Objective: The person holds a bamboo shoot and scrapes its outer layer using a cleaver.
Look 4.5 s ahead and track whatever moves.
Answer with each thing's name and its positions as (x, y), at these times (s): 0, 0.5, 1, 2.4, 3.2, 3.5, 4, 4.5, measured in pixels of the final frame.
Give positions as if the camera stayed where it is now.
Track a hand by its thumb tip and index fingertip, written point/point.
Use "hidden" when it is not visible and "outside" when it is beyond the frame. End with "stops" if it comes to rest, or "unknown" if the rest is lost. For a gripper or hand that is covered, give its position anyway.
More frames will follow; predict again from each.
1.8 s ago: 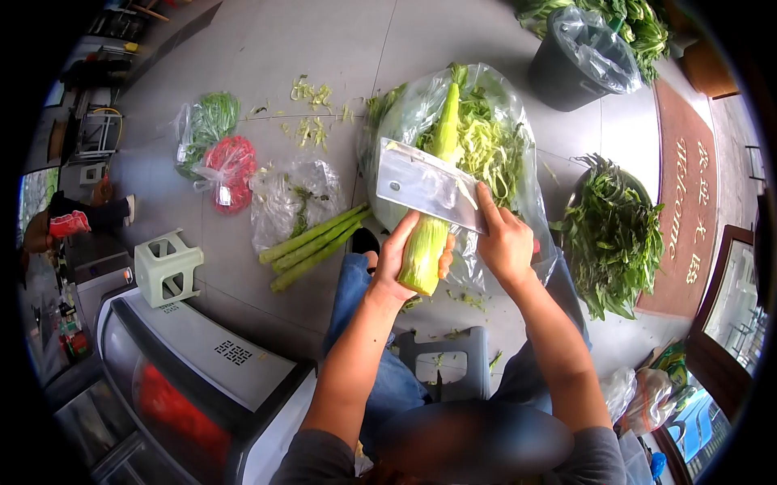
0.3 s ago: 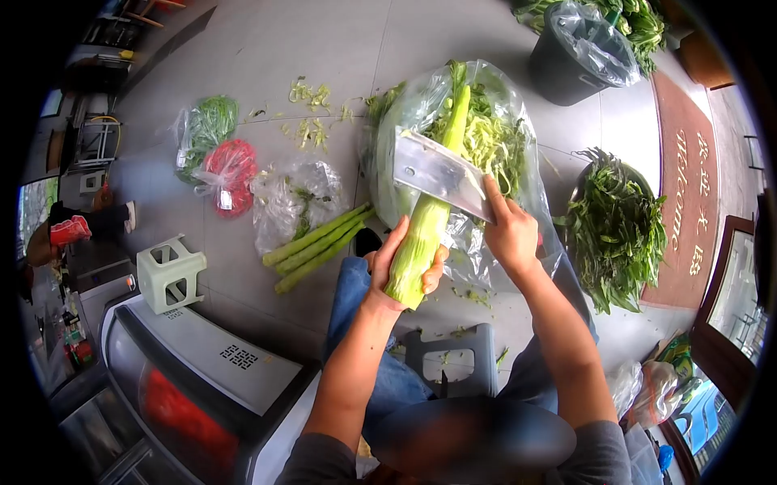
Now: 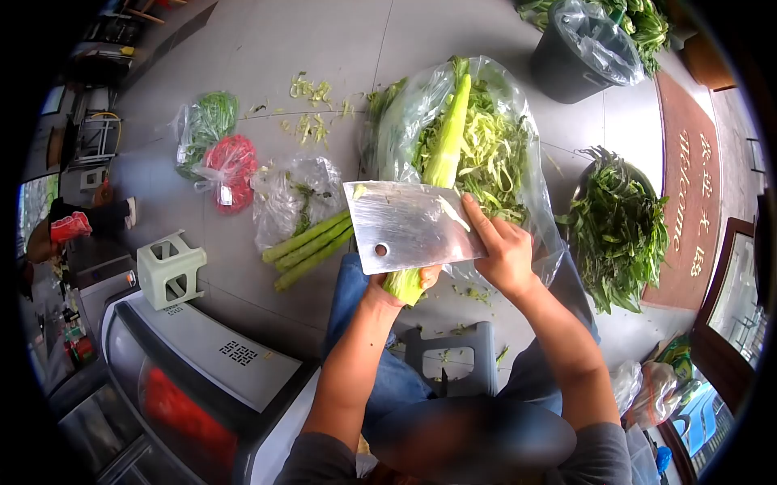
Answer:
thick pale green vegetable stalk: (437, 186) (439, 176) (422, 179) (368, 188) (371, 187) (396, 201) (368, 186) (350, 185)
steel cleaver: (415, 226) (424, 208) (445, 174) (464, 156) (511, 146) (495, 161) (494, 156) (445, 208)
left hand: (381, 221)/(431, 221) (398, 212)/(443, 220) (406, 208)/(437, 221) (355, 207)/(412, 214) (346, 202)/(403, 199) (372, 211)/(420, 221) (356, 207)/(394, 209) (341, 200)/(373, 197)
right hand: (476, 234)/(464, 197) (491, 234)/(477, 187) (490, 208)/(478, 172) (458, 215)/(454, 223) (499, 208)/(501, 209) (498, 212)/(499, 180) (478, 223)/(475, 238) (460, 288)/(462, 228)

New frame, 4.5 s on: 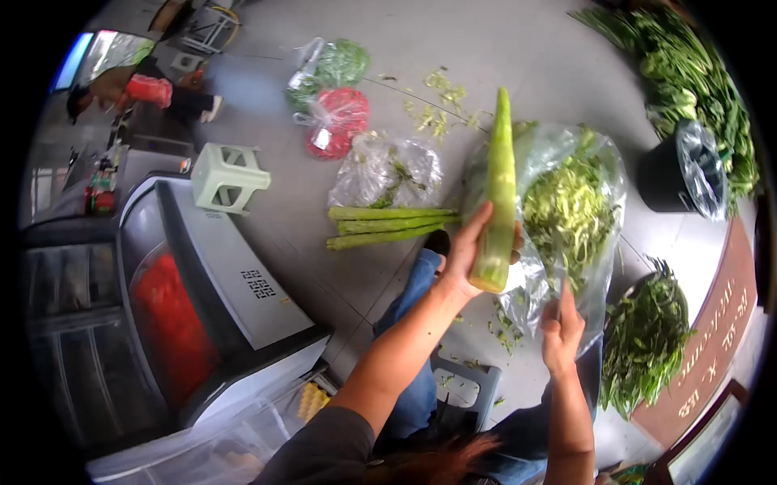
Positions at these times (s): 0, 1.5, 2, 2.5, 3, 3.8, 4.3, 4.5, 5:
thick pale green vegetable stalk: (499, 194) (499, 198) (502, 197) (515, 212) (528, 220) (526, 215) stops
steel cleaver: (560, 252) (612, 237) (606, 239) (459, 346) (477, 334) (490, 310) (488, 311) (491, 303) (497, 297)
left hand: (486, 201)/(511, 214) (480, 202)/(510, 211) (484, 199)/(514, 218) (494, 201)/(526, 226) (512, 210)/(537, 240) (506, 209)/(534, 238) stops
right hand: (549, 321)/(559, 275) (617, 298)/(581, 312) (601, 306)/(575, 303) (494, 386)/(512, 321) (508, 377)/(533, 315) (516, 360)/(539, 304) (519, 358)/(541, 303) (523, 355)/(543, 298) (527, 347)/(548, 293)

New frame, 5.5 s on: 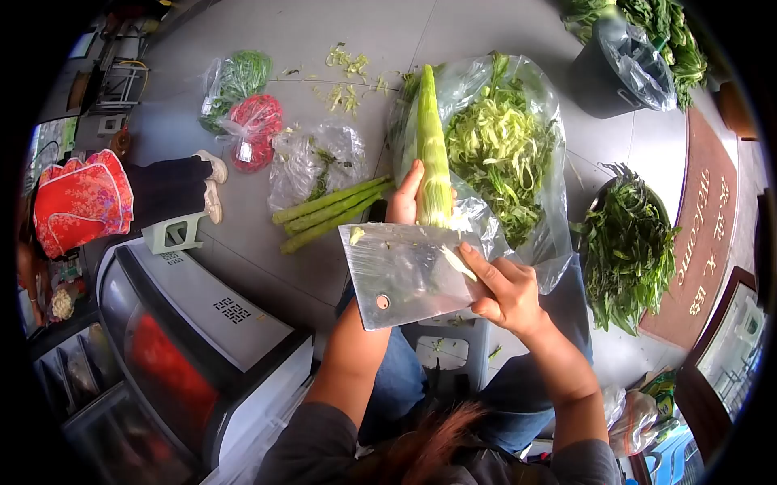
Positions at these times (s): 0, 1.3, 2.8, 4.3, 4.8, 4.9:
steel cleaver: (410, 273) (408, 271) (419, 279) (420, 261) (424, 244) (423, 245)
right hand: (463, 314)/(465, 247) (462, 306)/(469, 239) (477, 313)/(478, 249) (465, 308)/(473, 243) (465, 294)/(480, 231) (465, 295)/(478, 234)

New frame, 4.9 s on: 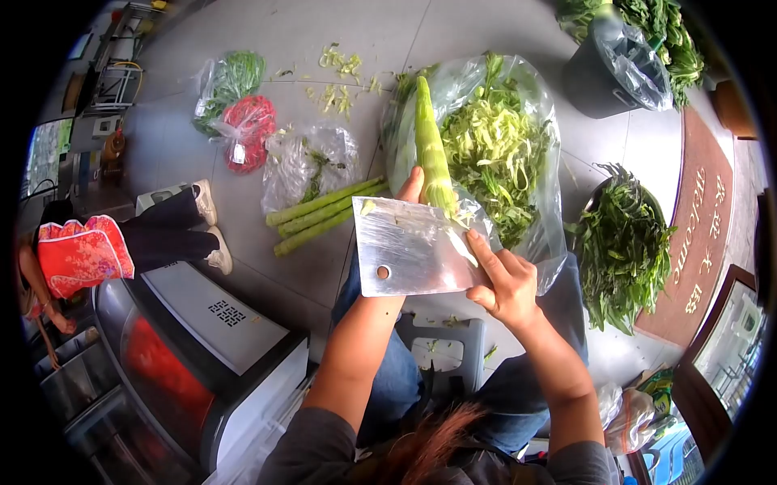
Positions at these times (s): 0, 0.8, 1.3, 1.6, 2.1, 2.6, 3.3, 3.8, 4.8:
thick pale green vegetable stalk: (432, 156) (454, 179) (470, 182) (469, 188) (439, 162) (446, 159) (455, 182) (383, 192) (381, 201)
steel cleaver: (416, 246) (544, 154) (538, 139) (595, 131) (490, 140) (485, 148) (538, 135) (536, 292) (621, 273)
left hand: (410, 168)/(445, 186) (434, 176)/(459, 186) (457, 184)/(473, 187) (450, 182)/(475, 196) (434, 176)/(437, 158) (441, 179)/(435, 163) (440, 185)/(458, 192) (361, 206)/(396, 220) (344, 224)/(411, 259)
right hand: (459, 297)/(472, 235) (469, 244)/(491, 212) (489, 231)/(499, 223) (544, 202)/(554, 194) (467, 245)/(493, 196) (469, 245)/(486, 201) (513, 199)/(532, 178) (528, 326)/(531, 328) (545, 330)/(548, 324)

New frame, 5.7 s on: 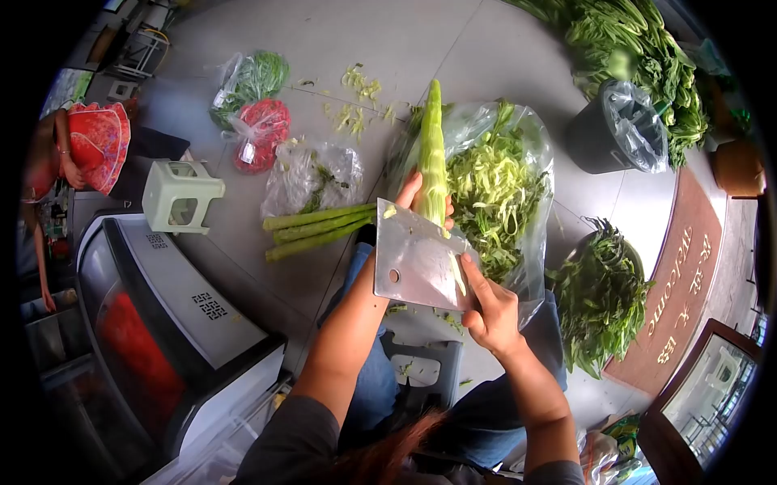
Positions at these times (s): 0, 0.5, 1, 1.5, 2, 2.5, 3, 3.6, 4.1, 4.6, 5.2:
thick pale green vegetable stalk: (433, 166) (431, 187) (424, 194) (424, 198) (423, 195) (460, 202) (452, 189) (451, 185) (446, 187) (449, 190) (452, 191)
steel cleaver: (422, 258) (401, 298) (384, 302) (398, 275) (554, 216) (537, 222) (403, 309) (413, 283) (414, 274) stops
left hand: (413, 172)/(445, 192) (400, 191)/(437, 205) (396, 197)/(431, 214) (402, 203)/(432, 214) (399, 192)/(433, 202) (433, 203)/(466, 216) (433, 202)/(457, 209) (424, 199)/(453, 216) (422, 204)/(441, 210) (424, 209)/(437, 206) (426, 214)/(439, 209)
right hand: (452, 328)/(467, 257) (442, 339)/(451, 278) (428, 339)/(437, 280) (432, 320)/(449, 264) (513, 277)/(495, 280) (517, 267)/(529, 246) (463, 305)/(466, 273) (474, 301)/(475, 262) (475, 298)/(471, 258) (475, 293)/(472, 252) (475, 289)/(472, 252)

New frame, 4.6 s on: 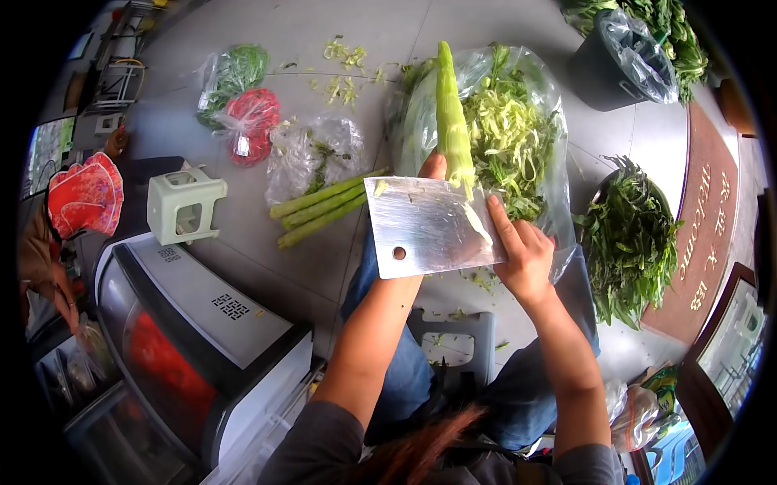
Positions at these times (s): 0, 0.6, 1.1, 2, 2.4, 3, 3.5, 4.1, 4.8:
thick pale green vegetable stalk: (454, 133) (457, 133) (468, 137) (458, 144) (468, 162) (497, 179) (500, 178) (473, 146) (500, 173)
steel cleaver: (433, 227) (431, 227) (427, 238) (433, 230) (452, 189) (575, 129) (557, 125) (589, 129) (546, 119)
left hand: (430, 159)/(444, 153) (431, 163)/(447, 156) (444, 166)/(454, 167) (441, 167)/(454, 165) (452, 172)/(465, 171) (484, 179)/(500, 173) (487, 183)/(496, 172) (440, 153)/(482, 165) (483, 183)/(497, 166)
right hand: (502, 247)/(491, 199) (502, 242)/(492, 198) (499, 241)/(491, 202) (502, 243)/(494, 202) (505, 232)/(502, 194) (504, 215)/(524, 189) (514, 210)/(525, 201) (558, 187)/(564, 184) (529, 198)/(553, 162)

